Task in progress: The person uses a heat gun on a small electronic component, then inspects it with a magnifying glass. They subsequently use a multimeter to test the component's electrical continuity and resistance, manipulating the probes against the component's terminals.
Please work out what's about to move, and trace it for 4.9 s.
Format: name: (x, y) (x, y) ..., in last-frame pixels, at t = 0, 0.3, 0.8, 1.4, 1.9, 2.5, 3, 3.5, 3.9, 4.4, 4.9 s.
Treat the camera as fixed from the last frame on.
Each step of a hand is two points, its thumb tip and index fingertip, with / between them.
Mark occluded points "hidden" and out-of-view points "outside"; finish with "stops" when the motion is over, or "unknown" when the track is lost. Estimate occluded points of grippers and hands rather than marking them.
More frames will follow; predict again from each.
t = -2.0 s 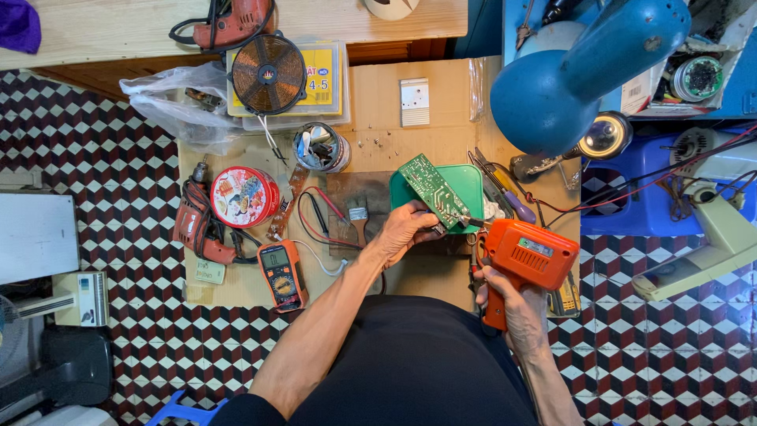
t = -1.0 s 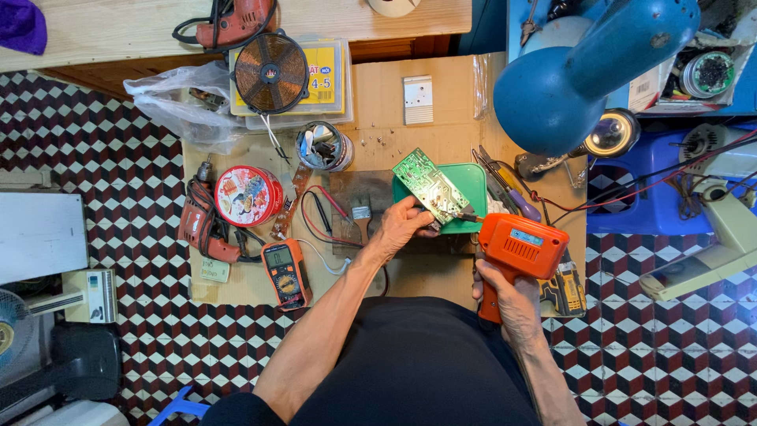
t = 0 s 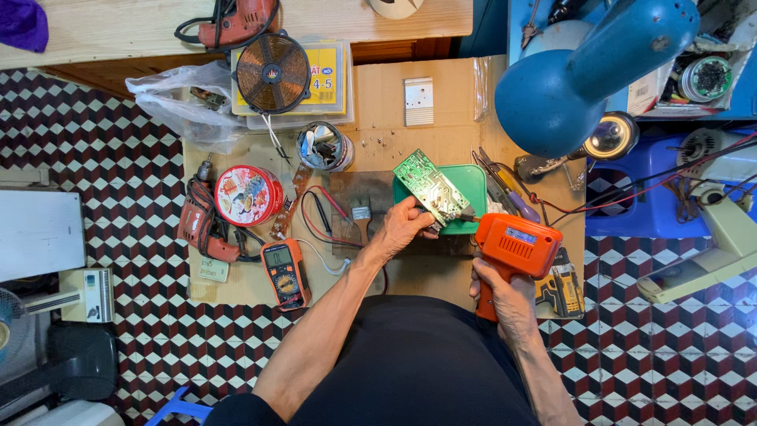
green circuit board: (431, 188) (430, 188) (431, 188) (430, 170) stops
orange soldering gun: (516, 248) (515, 247) (516, 246) (518, 247) (545, 255) (593, 283) (599, 270) outside outside outside outside
small blue and black electronic component: hidden hidden hidden (415, 218) (405, 216) (411, 208) (419, 204) (420, 205) (420, 200) (424, 206) (447, 195)
left hand: (432, 214)/(434, 207) (432, 214)/(433, 208) (431, 214)/(433, 207) (422, 223)/(418, 215) (413, 222)/(408, 210) (415, 217)/(415, 203) (422, 213)/(423, 200) (423, 211)/(423, 198) (424, 208)/(422, 194) (430, 214)/(425, 203) (450, 203)/(442, 191)
right hand: (477, 264)/(478, 258) (478, 263)/(478, 259) (479, 263)/(478, 257) (481, 262)/(480, 257) (508, 266)/(500, 264) (566, 278)/(552, 278) (568, 271)/(553, 270) (711, 185)/(685, 186) outside outside/(739, 34) outside

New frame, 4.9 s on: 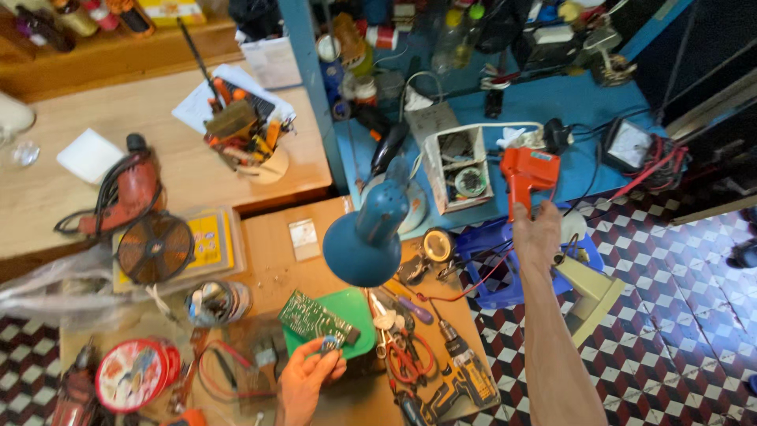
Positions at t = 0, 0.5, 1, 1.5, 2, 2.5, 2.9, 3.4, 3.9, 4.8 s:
small blue and black electronic component: (330, 344) (336, 342) (332, 363) (329, 372) (337, 373) (313, 368) (312, 367) (306, 361) (306, 360) (330, 345)
left hand: (332, 353)/(327, 340) (331, 351)/(334, 333) (318, 372)/(329, 357) (312, 380)/(325, 364) (318, 376)/(327, 353) (299, 370)/(307, 350) (297, 369)/(306, 353) (300, 367)/(307, 352) (297, 359)/(306, 345) (324, 328)/(332, 312)
right hand: (520, 202)/(545, 202) (352, 358)/(355, 339) (345, 370)/(347, 353) (343, 377)/(339, 368) (352, 363)/(348, 359) (326, 366)/(322, 356) (325, 365)/(324, 356) (315, 389)/(327, 365) (322, 373)/(326, 368) (352, 348)/(349, 350)

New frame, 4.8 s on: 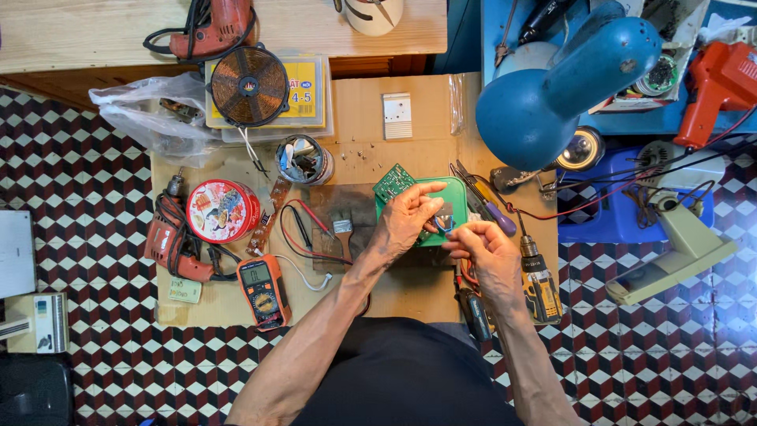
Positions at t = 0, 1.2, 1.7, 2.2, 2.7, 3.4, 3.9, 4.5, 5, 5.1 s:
small blue and black electronic component: (440, 220) (474, 192) (474, 192) (455, 183) (437, 193) (447, 201) (431, 192) (461, 199) (476, 197) (477, 197)
magnifying glass with clip stand: (580, 149) (580, 149) (580, 149) (580, 149) (595, 155) (532, 200) (470, 226) (469, 192) (477, 191) (478, 190)
left hand: (438, 202)/(446, 188) (469, 178)/(472, 171) (465, 176)/(467, 160) (450, 180)/(453, 166) (428, 191)/(431, 178) (438, 196)/(440, 182) (423, 191)/(425, 178) (448, 196)/(453, 177) (460, 196)/(463, 175) (460, 197)/(463, 175)
right hand: (466, 228)/(459, 230) (488, 174)/(486, 172) (485, 172)/(480, 170) (542, 184)/(541, 182) (540, 162)/(536, 165) (550, 246)/(548, 237) (488, 245)/(489, 226) (483, 247)/(483, 242) (490, 242)/(492, 232) (490, 245)/(492, 231)

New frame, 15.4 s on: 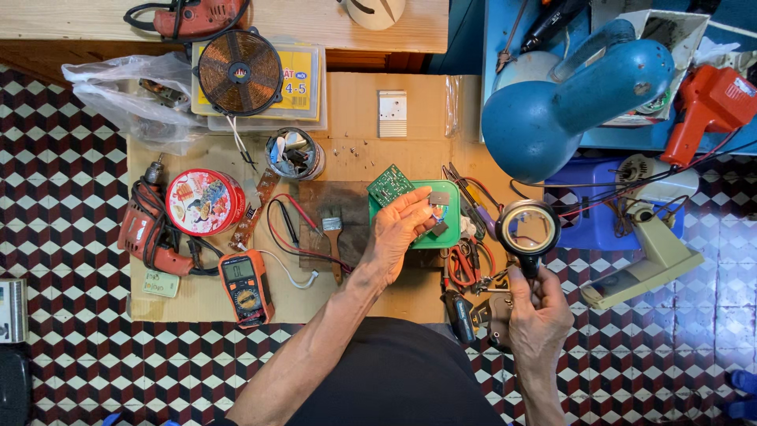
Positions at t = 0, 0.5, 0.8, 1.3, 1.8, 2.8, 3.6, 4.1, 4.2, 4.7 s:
small blue and black electronic component: (439, 209) (440, 211) (438, 211) (417, 219) (397, 214) (392, 220) (403, 260) (365, 269) (362, 272) (381, 271)
magnifying glass with clip stand: (528, 228) (548, 246) (557, 244) (577, 233) (567, 165) (559, 137) (557, 162) stops
left hand: (428, 209)/(429, 191) (431, 215)/(430, 193) (429, 214)/(429, 193) (416, 213)/(429, 196) (392, 209)/(413, 192) (381, 231)/(385, 208) (394, 261)/(393, 248) (352, 272)/(359, 265) (351, 273)/(357, 268) (372, 271)/(383, 262)
right hand: (515, 275)/(518, 273) (515, 274)/(516, 277) (520, 272)/(521, 278) (533, 226)/(527, 224) (514, 166)/(512, 174) (511, 170)/(525, 163) (416, 261)/(413, 252) (374, 271)/(371, 261) (375, 271)/(372, 261) (392, 281)/(387, 276)

